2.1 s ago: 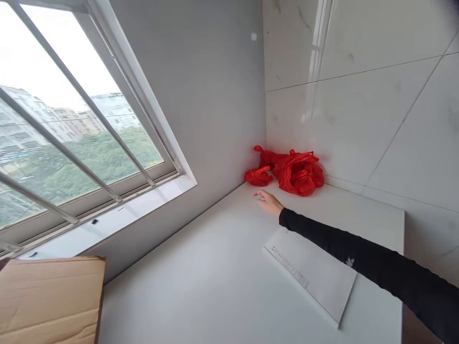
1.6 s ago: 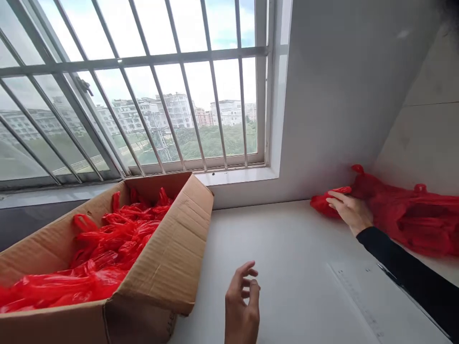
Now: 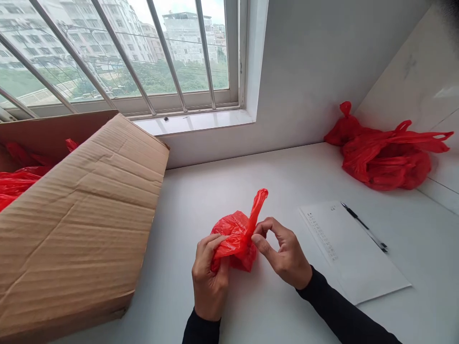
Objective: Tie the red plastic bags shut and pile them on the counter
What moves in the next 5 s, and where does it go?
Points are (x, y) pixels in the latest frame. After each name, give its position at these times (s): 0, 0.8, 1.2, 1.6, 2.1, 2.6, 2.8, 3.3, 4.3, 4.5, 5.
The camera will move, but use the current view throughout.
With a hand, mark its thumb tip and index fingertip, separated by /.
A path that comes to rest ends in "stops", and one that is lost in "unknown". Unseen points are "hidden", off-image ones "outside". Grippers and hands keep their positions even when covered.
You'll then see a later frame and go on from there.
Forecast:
small red plastic bag: (235, 240) (238, 240) (245, 239) (241, 243) (239, 248) (246, 248) (248, 247) (249, 242) (244, 251) (244, 249) (239, 254)
left hand: (225, 250)/(229, 240) (226, 250)/(230, 240) (230, 247)/(236, 237) (216, 244)/(220, 236) (223, 247)/(224, 245) (236, 254)/(235, 238) (214, 246)/(214, 244) (219, 247)/(218, 244) (207, 257)/(215, 260) (216, 255)/(219, 262) (223, 249)/(212, 239)
right hand: (254, 240)/(256, 242) (256, 238)/(254, 239) (287, 218)/(281, 218) (272, 222)/(267, 211) (256, 234)/(252, 227) (257, 235)/(257, 225) (275, 216)/(273, 215) (283, 232)/(294, 225) (257, 244)/(254, 244) (255, 250)/(251, 225) (252, 247)/(248, 232)

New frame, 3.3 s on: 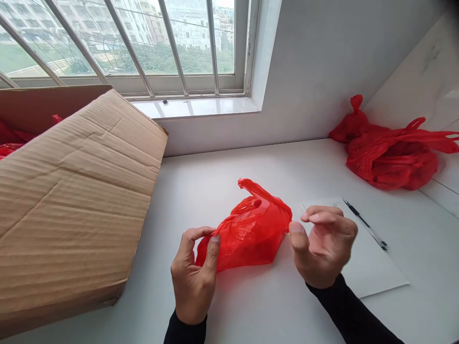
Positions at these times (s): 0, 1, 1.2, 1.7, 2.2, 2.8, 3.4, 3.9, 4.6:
small red plastic bag: (247, 234) (242, 241) (242, 239) (237, 243) (234, 247) (236, 250) (236, 249) (237, 250) (235, 253)
left hand: (217, 237)/(216, 234) (205, 247)/(213, 250) (214, 245)/(217, 252) (222, 239)/(210, 228) (209, 239)/(211, 235) (204, 242)/(215, 230) (206, 236)/(216, 223) (209, 238)/(220, 224) (211, 238)/(221, 224)
right hand: (288, 224)/(301, 217) (256, 236)/(253, 236) (254, 242)/(251, 216) (251, 239)/(248, 223) (254, 243)/(249, 238) (261, 243)/(253, 235) (267, 231)/(263, 237) (261, 226)/(261, 232) (261, 233)/(249, 231)

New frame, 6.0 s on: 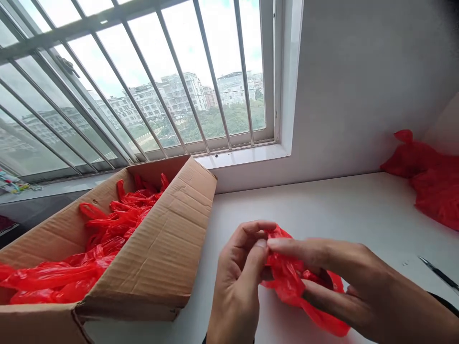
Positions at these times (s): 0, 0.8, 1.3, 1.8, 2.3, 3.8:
small red plastic bag: (298, 282) (296, 294) (305, 296) (281, 284) (286, 271) (280, 247)
left hand: (267, 240)/(274, 231) (275, 231)/(280, 253) (301, 246)/(303, 271) (280, 233)/(290, 257) (288, 256)/(285, 263) (254, 252)/(257, 263)
right hand: (297, 281)/(275, 257) (299, 236)/(292, 220) (302, 234)/(286, 212) (290, 237)/(291, 242) (344, 183)/(333, 220) (310, 208)/(316, 216)

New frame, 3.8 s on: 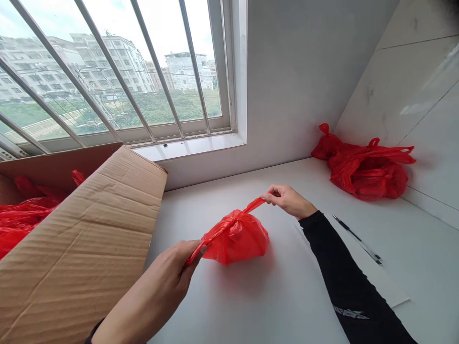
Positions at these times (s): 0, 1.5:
left hand: (206, 252)/(211, 262) (251, 238)/(250, 218)
right hand: (261, 195)/(267, 201) (250, 202)/(247, 205)

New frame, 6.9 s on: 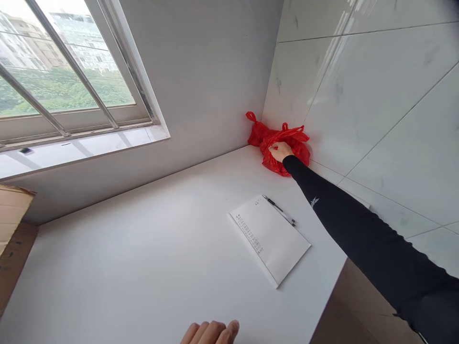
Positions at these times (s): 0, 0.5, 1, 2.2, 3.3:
red plastic bag with long handles: (281, 151) (269, 157) (156, 298) outside outside
right hand: (269, 149)/(270, 149) (265, 141)/(269, 137) (166, 260)/(159, 252) outside/(134, 330) (178, 307)/(184, 314)

